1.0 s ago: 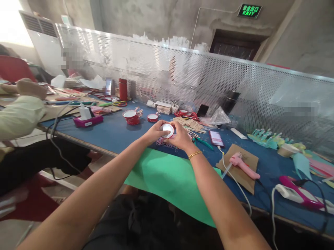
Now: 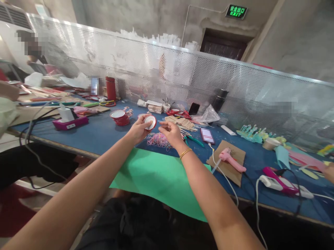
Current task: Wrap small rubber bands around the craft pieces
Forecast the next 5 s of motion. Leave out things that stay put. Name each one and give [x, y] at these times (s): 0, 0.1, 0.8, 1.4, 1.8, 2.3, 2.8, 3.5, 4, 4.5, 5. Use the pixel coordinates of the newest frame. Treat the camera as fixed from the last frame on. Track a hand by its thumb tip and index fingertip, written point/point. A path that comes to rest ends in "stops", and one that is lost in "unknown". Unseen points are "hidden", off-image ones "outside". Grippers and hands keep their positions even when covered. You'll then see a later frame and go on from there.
round white craft piece with red rim: [150, 123] [151, 123] [148, 123] [148, 125] [149, 126] [150, 127] [150, 127] [150, 125] [149, 124] [154, 122] [157, 126]
left hand: [154, 122]/[151, 115] [155, 123]/[153, 115] [152, 123]/[149, 117] [149, 125]/[148, 119] [149, 127]/[148, 119] stops
right hand: [158, 127]/[159, 124] [158, 127]/[160, 122] [175, 129]/[173, 128] [173, 132]/[172, 132] [174, 134]/[172, 133] [168, 132]/[168, 134] [172, 133]/[169, 133] [172, 138]/[171, 137] [173, 133]/[169, 133] [166, 129]/[167, 126] [162, 130]/[165, 127]

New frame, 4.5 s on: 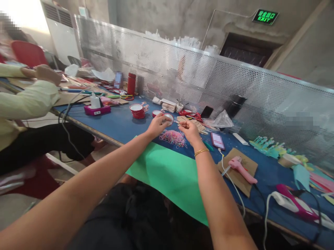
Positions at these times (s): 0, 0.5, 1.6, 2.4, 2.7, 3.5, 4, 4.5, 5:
left hand: [169, 123]/[172, 122] [172, 125]/[173, 127] [171, 124]/[171, 124] [172, 125]/[172, 128] [169, 122]/[170, 123] [166, 125]/[167, 119] [168, 125]/[168, 118] [165, 124]/[169, 119] [172, 128]/[174, 126]
right hand: [178, 127]/[179, 124] [175, 128]/[178, 125] [179, 124]/[182, 129] [175, 132]/[175, 133] [177, 128]/[177, 129] [172, 135]/[169, 134] [177, 132]/[175, 132] [174, 130]/[174, 131] [174, 129]/[173, 130]

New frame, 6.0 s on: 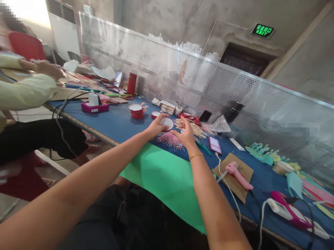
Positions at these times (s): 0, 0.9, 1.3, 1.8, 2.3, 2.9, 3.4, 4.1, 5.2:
round white craft piece with red rim: [166, 124] [170, 127] [166, 121] [168, 125] [169, 126] [165, 121] [160, 118] [161, 118] [163, 120]
left hand: [169, 127]/[169, 118] [173, 126]/[168, 126] [170, 118]/[166, 120] [170, 123]/[168, 122] [173, 134]/[171, 120] [170, 130]/[166, 116] [167, 124]/[160, 111] [167, 124]/[160, 111] [168, 128]/[164, 113]
right hand: [170, 130]/[180, 117] [166, 133]/[172, 123] [177, 124]/[178, 124] [175, 125]/[175, 125] [177, 127]/[176, 126] [177, 139]/[175, 137] [164, 141]/[166, 132] [177, 128]/[174, 126] [179, 134]/[178, 134]

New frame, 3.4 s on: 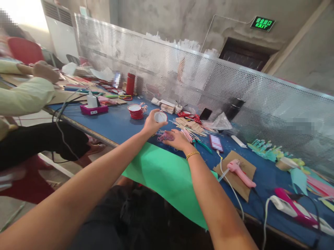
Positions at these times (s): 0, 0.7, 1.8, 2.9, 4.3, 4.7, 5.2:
round white craft piece with red rim: [160, 117] [160, 117] [163, 119] [166, 123] [169, 127] [169, 128] [165, 121]
left hand: [167, 123]/[160, 111] [167, 123]/[160, 111] [168, 127]/[164, 112] [171, 131]/[169, 116] [172, 137]/[174, 120] [172, 138]/[173, 122] [172, 128]/[167, 115]
right hand: [165, 140]/[166, 131] [178, 126]/[174, 125] [180, 133]/[178, 133] [178, 130]/[177, 125] [172, 134]/[171, 122] [171, 135]/[172, 124] [187, 133]/[186, 132]

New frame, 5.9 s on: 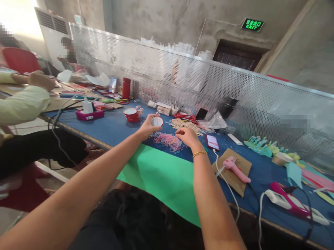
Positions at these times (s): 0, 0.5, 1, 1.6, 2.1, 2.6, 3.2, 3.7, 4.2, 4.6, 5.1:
left hand: [163, 129]/[158, 116] [162, 124]/[154, 115] [165, 125]/[159, 119] [169, 123]/[163, 118] [164, 120]/[161, 119] [159, 126]/[158, 117] [161, 128]/[159, 116] [162, 125]/[160, 116] stops
right hand: [176, 136]/[175, 134] [171, 135]/[169, 129] [176, 136]/[176, 136] [171, 134]/[171, 130] [170, 132]/[170, 126] [171, 133]/[169, 131] [166, 142]/[164, 139] [174, 134]/[172, 131] [170, 138]/[170, 138] [173, 133]/[172, 134] [174, 134]/[171, 133]

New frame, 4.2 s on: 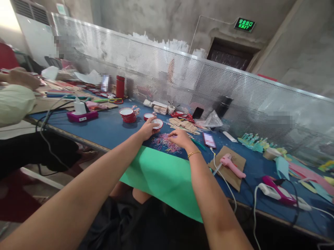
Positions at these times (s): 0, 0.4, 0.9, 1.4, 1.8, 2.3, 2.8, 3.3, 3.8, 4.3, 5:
round white craft piece with red rim: [157, 124] [157, 124] [157, 125] [160, 125] [166, 127] [161, 123] [161, 123] [164, 125] stops
left hand: [160, 125]/[158, 116] [161, 125]/[158, 117] [160, 125]/[158, 117] [165, 127]/[165, 125] [171, 135]/[170, 132] [164, 126]/[162, 127] [166, 127]/[164, 129] [168, 127]/[165, 129] [169, 130]/[167, 132] [171, 130]/[168, 131] [167, 126]/[165, 129]
right hand: [169, 138]/[169, 138] [171, 133]/[170, 134] [173, 134]/[170, 133] [173, 133]/[172, 132] [172, 131]/[171, 131] [172, 131]/[172, 131] [171, 132]/[170, 129] [171, 127]/[172, 129] [171, 126]/[173, 129] [170, 127]/[172, 130] [174, 124]/[176, 127]

